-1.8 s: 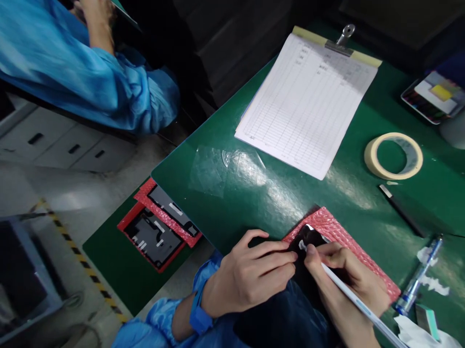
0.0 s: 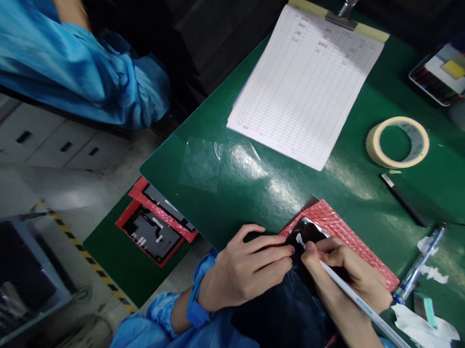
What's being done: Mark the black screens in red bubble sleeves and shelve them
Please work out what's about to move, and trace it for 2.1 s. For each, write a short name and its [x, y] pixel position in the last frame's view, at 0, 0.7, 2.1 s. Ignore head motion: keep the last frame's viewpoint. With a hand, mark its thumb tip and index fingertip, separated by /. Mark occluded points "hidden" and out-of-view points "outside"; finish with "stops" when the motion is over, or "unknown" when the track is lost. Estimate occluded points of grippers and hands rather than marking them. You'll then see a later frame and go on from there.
black screen in red bubble sleeve: [304, 292] [301, 287] [308, 328]
white pen: [360, 303] [370, 295] [447, 292]
right hand: [304, 241]/[324, 277] [332, 246]/[345, 279] [413, 323]/[359, 281]

